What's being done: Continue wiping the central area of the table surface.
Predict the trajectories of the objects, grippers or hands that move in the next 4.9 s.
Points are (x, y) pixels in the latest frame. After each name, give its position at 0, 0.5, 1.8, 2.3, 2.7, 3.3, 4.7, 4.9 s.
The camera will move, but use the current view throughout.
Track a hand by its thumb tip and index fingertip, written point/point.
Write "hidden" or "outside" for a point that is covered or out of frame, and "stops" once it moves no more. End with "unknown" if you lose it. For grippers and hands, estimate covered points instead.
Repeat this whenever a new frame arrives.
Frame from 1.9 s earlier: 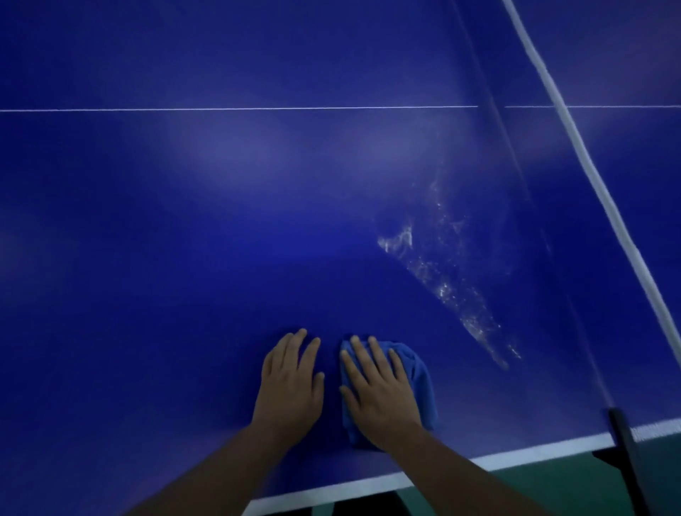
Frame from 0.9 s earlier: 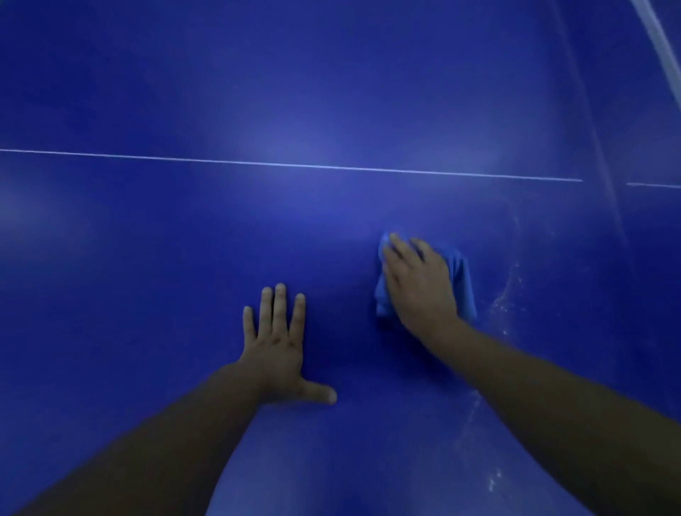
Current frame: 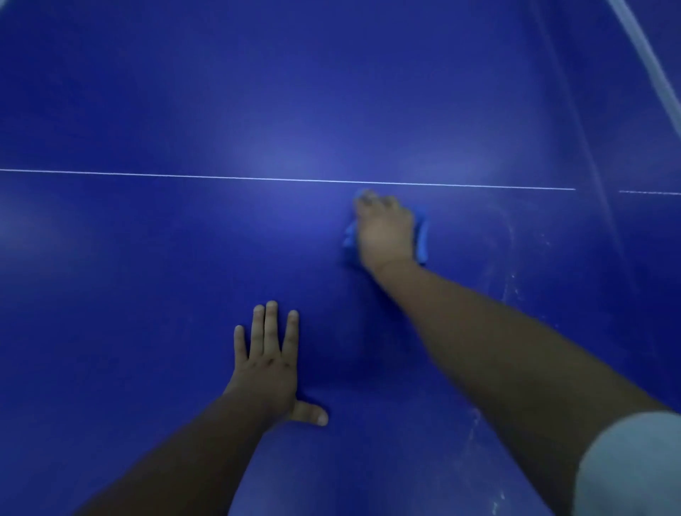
blue cleaning cloth: (385, 236) (433, 235) (507, 217) (449, 234) (474, 237) (378, 291) outside outside
left hand: (337, 417)/(286, 309) (414, 324)/(356, 237) (431, 267)/(380, 227) (354, 328)/(308, 281) (352, 328)/(311, 281) (327, 442)/(256, 359) outside outside
right hand: (369, 225)/(365, 211) (394, 218)/(409, 193) (467, 211)/(460, 196) (406, 250)/(400, 222) (432, 232)/(428, 216) (336, 307)/(329, 281) outside outside

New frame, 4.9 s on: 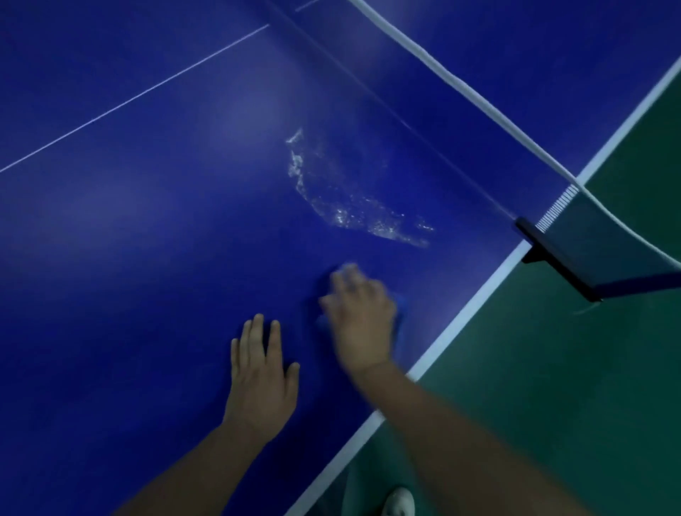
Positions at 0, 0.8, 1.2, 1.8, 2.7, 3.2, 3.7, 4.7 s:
blue cleaning cloth: (362, 317) (312, 322) (275, 223) (326, 188) (533, 309) (451, 281) (307, 194) (312, 58)
left hand: (291, 363)/(271, 324) (255, 335)/(234, 310) (260, 283)/(236, 268) (272, 242)/(233, 226) (388, 268)/(367, 245) (339, 258)/(318, 239) (260, 209)/(243, 201) (266, 145)/(245, 141)
right hand: (333, 296)/(344, 277) (268, 328)/(265, 306) (232, 218)/(239, 198) (293, 173)/(298, 160) (525, 278)/(527, 275) (415, 273)/(415, 258) (271, 196)/(268, 184) (273, 47)/(279, 39)

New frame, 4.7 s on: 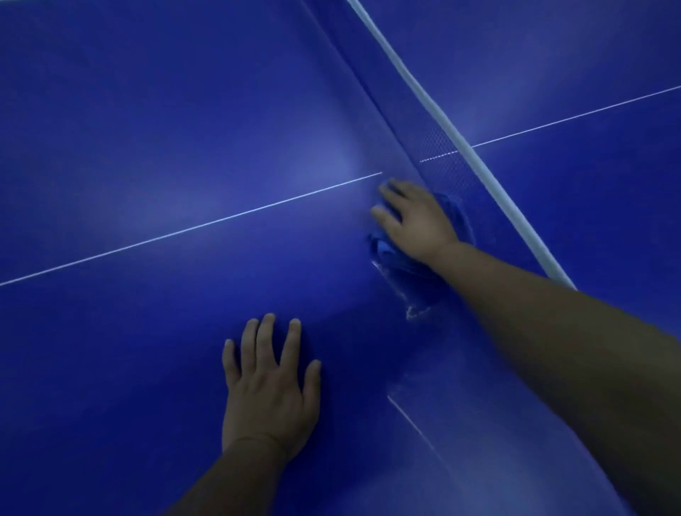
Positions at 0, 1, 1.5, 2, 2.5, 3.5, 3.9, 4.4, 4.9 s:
blue cleaning cloth: (420, 234) (527, 421) (477, 263) (476, 349) outside outside outside outside outside
left hand: (313, 361)/(290, 329) (314, 361)/(289, 324) (315, 360)/(290, 323) (316, 362)/(294, 324) (310, 413)/(294, 362) outside outside outside outside
right hand: (374, 212)/(385, 194) (500, 376)/(528, 349) (441, 238)/(458, 214) (426, 339)/(428, 303) outside outside outside outside outside

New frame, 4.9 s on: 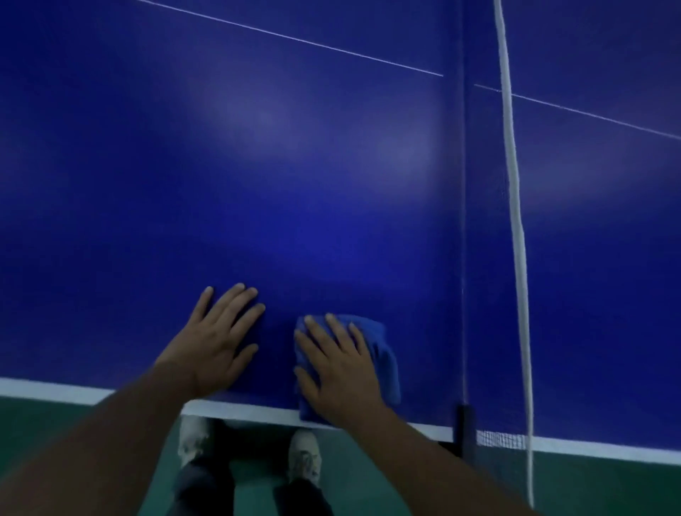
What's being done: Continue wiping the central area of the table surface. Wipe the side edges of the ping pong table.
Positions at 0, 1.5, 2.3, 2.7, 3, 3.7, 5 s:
blue cleaning cloth: (347, 365) outside outside outside outside (387, 458) (272, 358)
left hand: (253, 342)/(251, 309) outside outside outside outside (370, 445)/(331, 459) (293, 346)/(271, 318)
right hand: (300, 366)/(301, 330) outside outside outside outside (351, 395)/(317, 384) (329, 319)/(316, 303)

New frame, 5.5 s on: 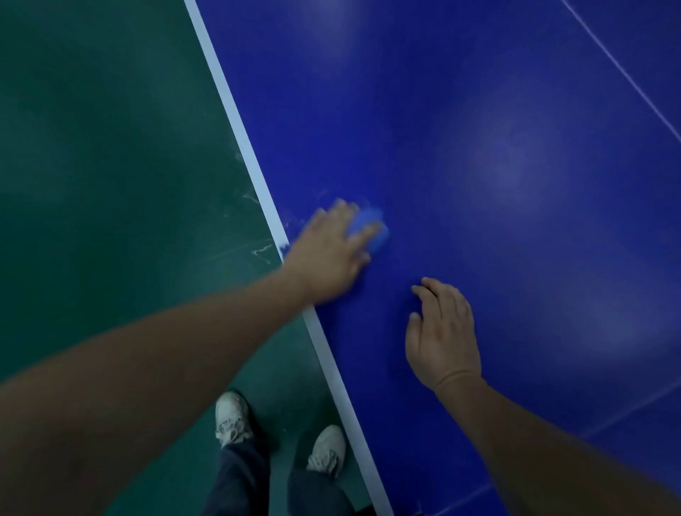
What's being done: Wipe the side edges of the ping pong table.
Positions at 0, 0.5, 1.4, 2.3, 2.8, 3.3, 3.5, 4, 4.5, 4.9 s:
blue cleaning cloth: (340, 239) (276, 305) (339, 454) (283, 291) (291, 310) (280, 287) (254, 213) (228, 144) (195, 54) (188, 29)
left hand: (358, 253)/(363, 225) (250, 291)/(244, 269) (343, 425)/(311, 401) (294, 271)/(272, 254) (288, 274)/(278, 263) (285, 260)/(272, 243) (260, 191)/(247, 180) (238, 132)/(220, 117) (200, 36)/(191, 33) (192, 13)/(184, 5)
right hand: (419, 313)/(419, 291) (417, 313)/(418, 291) (418, 313)/(421, 290) (320, 284)/(306, 254) (320, 284)/(306, 253) (321, 292)/(309, 258) (293, 220)/(291, 197) (236, 65)/(237, 51) (239, 69)/(238, 55) (240, 70)/(239, 54)

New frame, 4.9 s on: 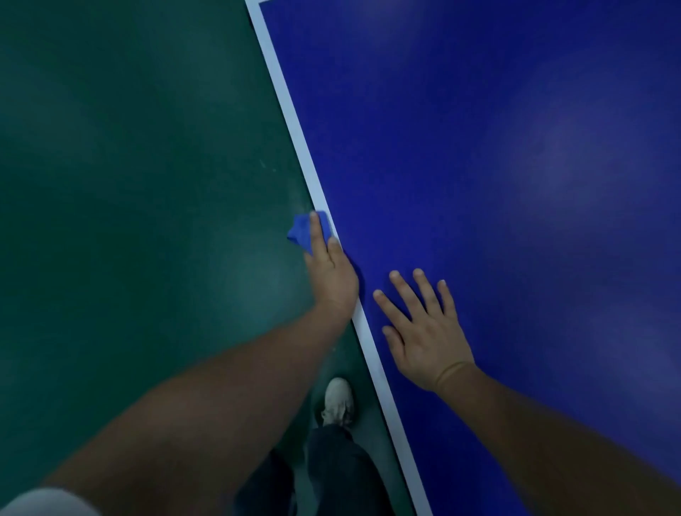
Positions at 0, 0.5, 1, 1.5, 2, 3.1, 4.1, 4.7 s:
blue cleaning cloth: (320, 250) (315, 240) (279, 131) (290, 172) (263, 89) (269, 104) outside outside
left hand: (328, 235)/(314, 212) (328, 228)/(309, 206) (289, 114)/(272, 97) (308, 164)/(287, 140) (272, 75)/(257, 62) (280, 98)/(266, 80) outside outside
right hand: (390, 324)/(384, 288) (387, 314)/(380, 282) (306, 93)/(305, 77) (310, 97)/(306, 76) (311, 99)/(308, 77) (312, 100)/(309, 81) (329, 27)/(342, 24) outside

